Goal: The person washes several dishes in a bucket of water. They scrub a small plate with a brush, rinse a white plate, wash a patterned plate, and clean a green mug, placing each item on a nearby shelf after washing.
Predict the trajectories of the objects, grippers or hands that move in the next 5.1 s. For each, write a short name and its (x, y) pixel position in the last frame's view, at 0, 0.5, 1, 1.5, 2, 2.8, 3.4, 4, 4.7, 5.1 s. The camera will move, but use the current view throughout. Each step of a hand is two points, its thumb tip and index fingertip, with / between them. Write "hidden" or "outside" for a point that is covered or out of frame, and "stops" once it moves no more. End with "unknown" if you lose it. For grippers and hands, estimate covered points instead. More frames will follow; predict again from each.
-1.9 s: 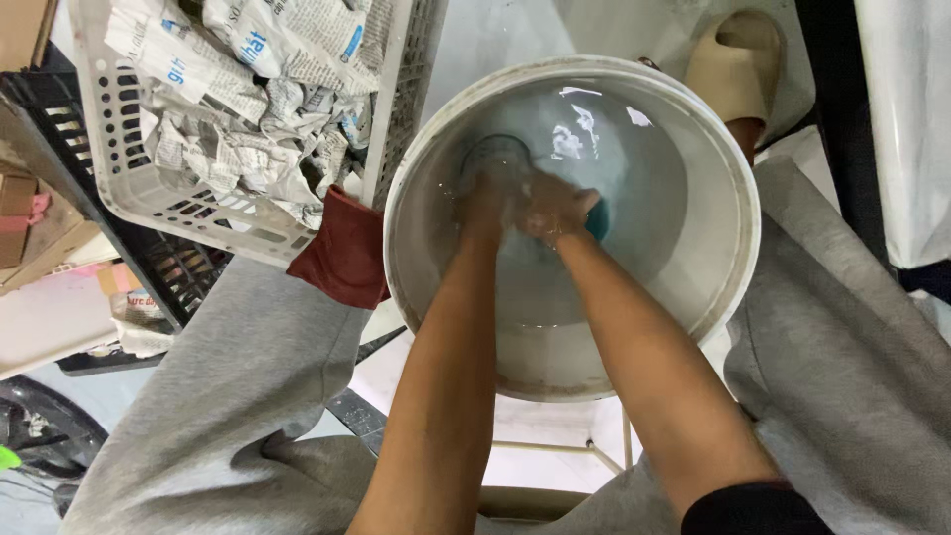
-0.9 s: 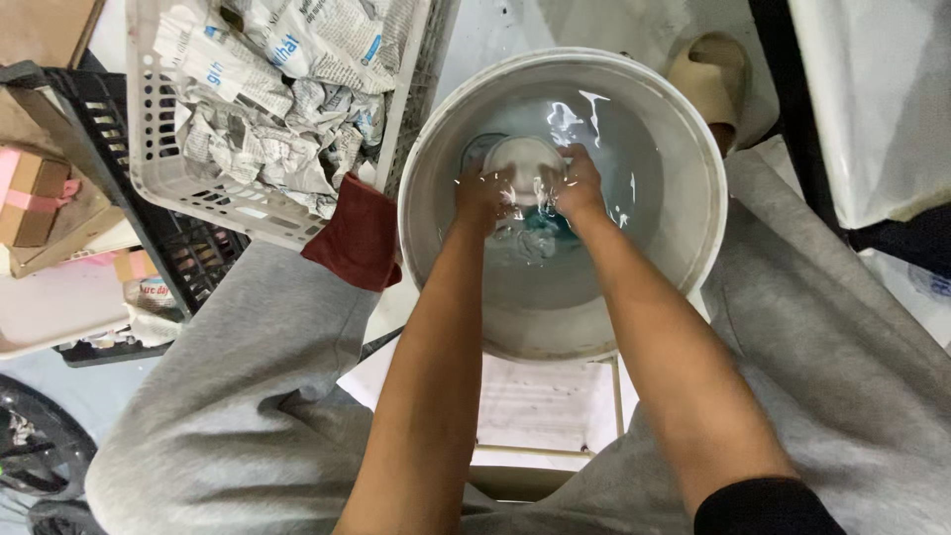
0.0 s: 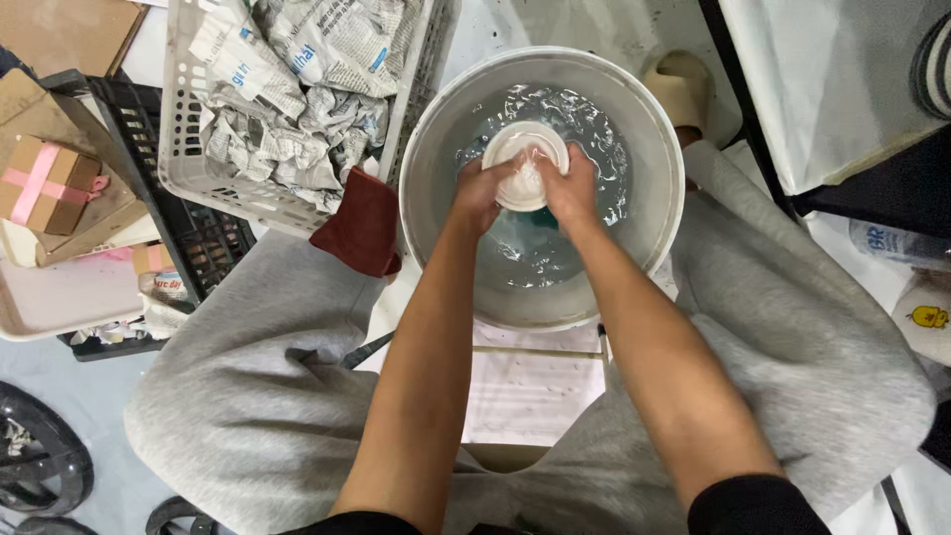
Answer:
cream ceramic dish with brown sunburst pattern: (525, 165) (522, 153) (494, 172) (515, 167) (516, 172) (506, 181) (497, 187) (527, 194) (499, 195) (502, 179)
left hand: (518, 159)/(519, 148) (506, 156)/(501, 140) (483, 140)/(481, 136) (517, 161)/(498, 154) (493, 148)/(499, 162) (479, 157)/(493, 166) (474, 153)/(485, 168) (506, 162)/(520, 169) (497, 163)/(500, 175) (494, 167)/(488, 160)
right hand: (536, 152)/(543, 149) (535, 160)/(552, 126) (492, 213)/(495, 164) (540, 149)/(529, 148) (512, 176)/(529, 141) (500, 193)/(525, 186) (489, 195)/(501, 183) (534, 146)/(574, 157) (486, 212)/(486, 179) (521, 173)/(534, 148)

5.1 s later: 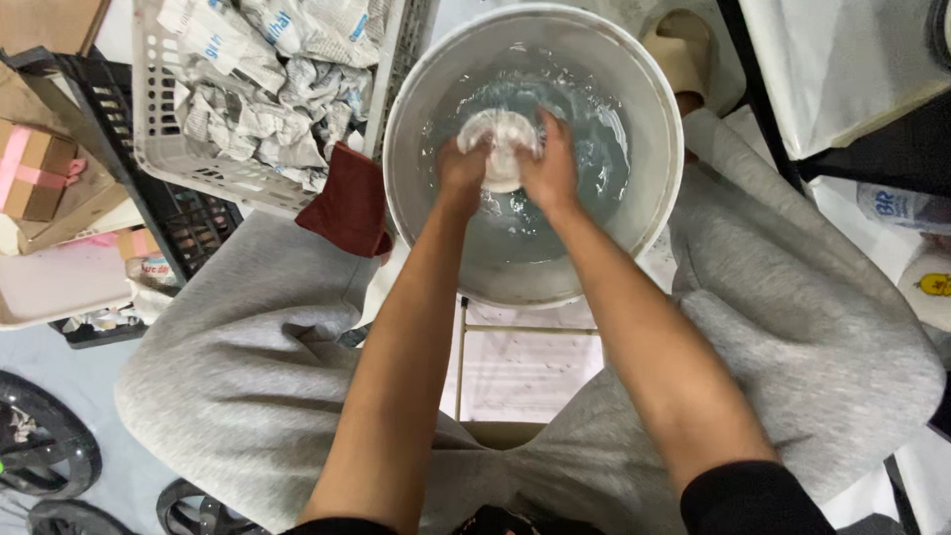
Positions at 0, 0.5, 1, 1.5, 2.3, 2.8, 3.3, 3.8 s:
cream ceramic dish with brown sunburst pattern: (499, 150) (504, 150) (501, 153) (508, 145) (517, 145) (524, 141) (504, 141) (515, 135)
left hand: (491, 138)/(485, 130) (463, 116)/(470, 138) (456, 108)/(481, 133) (490, 105)/(491, 135) (506, 126)/(495, 94) (519, 135)/(515, 133) (490, 122)/(470, 107) (492, 115)/(485, 120)
right hand: (518, 142)/(532, 114) (542, 123)/(539, 158) (531, 113)/(511, 132) (510, 141)/(525, 120) (542, 121)/(526, 123) (533, 120)/(519, 124) (531, 131)/(531, 126) (535, 118)/(556, 133)

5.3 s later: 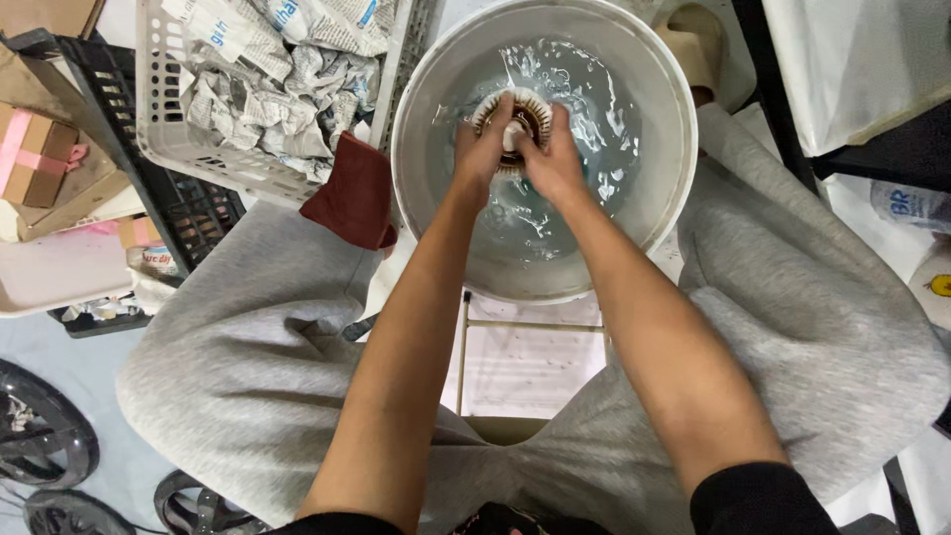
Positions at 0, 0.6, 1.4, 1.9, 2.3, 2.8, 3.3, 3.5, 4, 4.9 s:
cream ceramic dish with brown sunburst pattern: (513, 131) (521, 135) (544, 239) (514, 176) (491, 202) (514, 249) (508, 168) (502, 162) (524, 176) outside
left hand: (506, 96)/(491, 110) (505, 108)/(513, 120) (536, 213)/(619, 194) (464, 176)/(463, 126) (431, 181)/(446, 129) (439, 193)/(446, 154) (445, 148)/(467, 106) (449, 157)/(466, 125) (446, 146)/(461, 109) outside/(726, 32)
right hand: (515, 129)/(535, 100) (501, 178)/(499, 132) (602, 186)/(583, 118) (581, 157)/(562, 87) (543, 188)/(512, 133) (554, 162)/(577, 152) (552, 162)/(543, 124) (547, 176)/(528, 130) (553, 158)/(556, 131) (506, 257)/(494, 201)

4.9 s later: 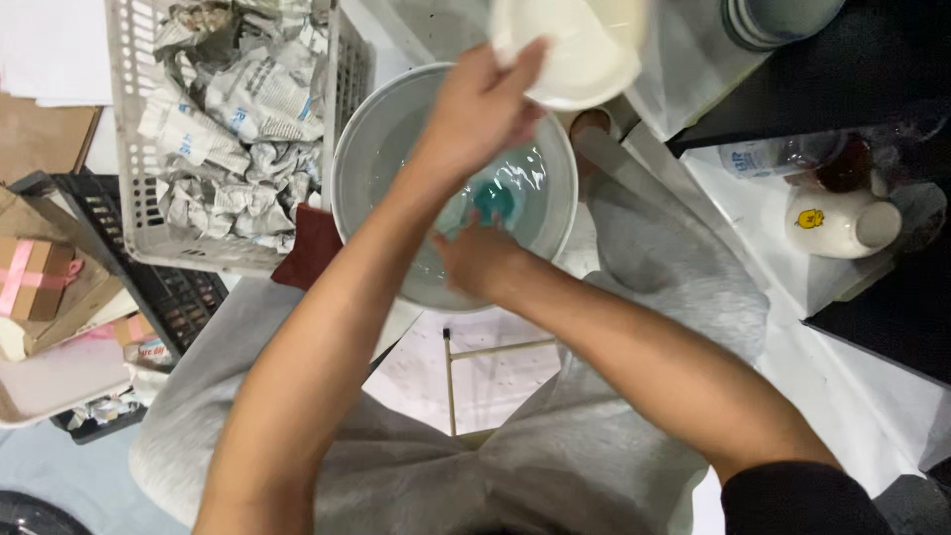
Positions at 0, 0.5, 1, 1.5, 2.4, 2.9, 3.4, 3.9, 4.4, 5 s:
cream ceramic dish with brown sunburst pattern: (571, 40) outside outside (783, 1) stops
small white saucer with blue motif: hidden (438, 200) (438, 200) (438, 200) hidden hidden hidden (447, 221) (443, 199) (446, 204)
left hand: (539, 50)/(546, 78) outside/(737, 15) (765, 1)/(710, 42) (525, 117)/(514, 128) (446, 234)/(441, 224) (434, 221)/(423, 220) (432, 226)/(421, 229) (429, 214)/(416, 217) (427, 202)/(417, 184) (424, 197)/(412, 173)
right hand: (453, 279)/(437, 235) (432, 282)/(421, 230) (435, 289)/(426, 250) (503, 257)/(495, 239) (479, 257)/(477, 240) (453, 239)/(450, 225) (448, 243)/(446, 223) (455, 228)/(474, 217) (466, 199)/(470, 188) (469, 201)/(479, 162)

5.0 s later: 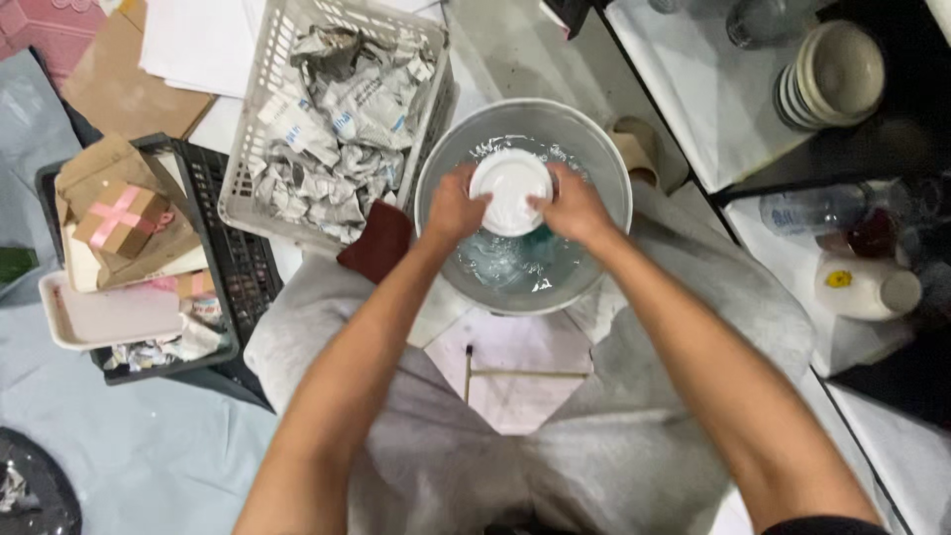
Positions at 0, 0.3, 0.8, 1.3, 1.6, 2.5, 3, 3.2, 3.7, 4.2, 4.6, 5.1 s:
small white saucer with blue motif: (511, 192) (510, 188) (495, 166) (503, 158) (507, 162) (507, 204) (504, 223) (511, 205) (498, 212) (518, 176) (496, 174) (503, 164)
left hand: (488, 186)/(481, 164) (490, 172)/(482, 170) (488, 161)/(489, 152) (489, 141)/(495, 144) (507, 184)/(495, 149) (505, 215)/(488, 187) (499, 226)/(490, 203) (501, 231)/(503, 199) (479, 204)/(491, 208) (487, 165)/(503, 160) (464, 154)/(487, 168) (469, 133)/(488, 157)
right hand: (530, 194)/(544, 164) (523, 187)/(539, 161) (495, 149)/(509, 154) (507, 156)/(514, 150) (513, 160)/(518, 143) (509, 207)/(532, 190) (509, 214)/(534, 193) (521, 191)/(524, 157) (525, 228)/(502, 215) (521, 144)/(529, 164) (499, 170)/(498, 152) (513, 138)/(505, 146)

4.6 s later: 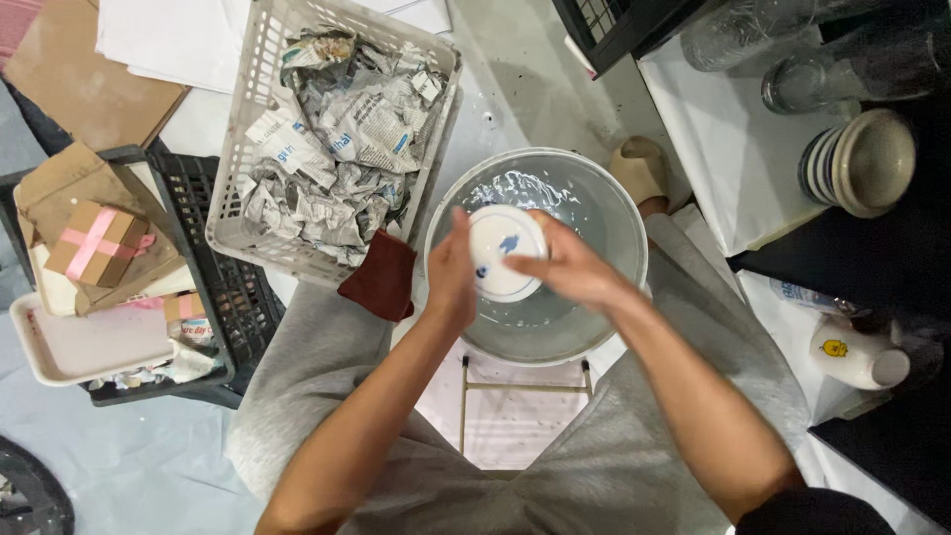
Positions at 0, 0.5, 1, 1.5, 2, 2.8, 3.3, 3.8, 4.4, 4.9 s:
small white saucer with blue motif: (502, 253) (512, 252) (499, 232) (506, 236) (500, 252) (513, 242) (496, 270) (511, 250) (520, 253) (493, 235)
left hand: (466, 219)/(490, 229) (474, 210)/(493, 228) (519, 238)/(480, 207) (519, 239)/(509, 207) (484, 216)/(502, 222) (504, 229)/(505, 229) (492, 250)/(483, 247) (488, 226)/(483, 230) (541, 249)/(544, 235) (510, 227)/(506, 238)
right hand: (507, 254)/(505, 225) (524, 227)/(513, 223) (495, 238)/(510, 244) (501, 242)/(515, 247) (498, 280)/(484, 234) (522, 283)/(517, 224) (517, 263)/(548, 224) (521, 232)/(540, 252) (509, 229)/(516, 236) (504, 227)/(509, 230)

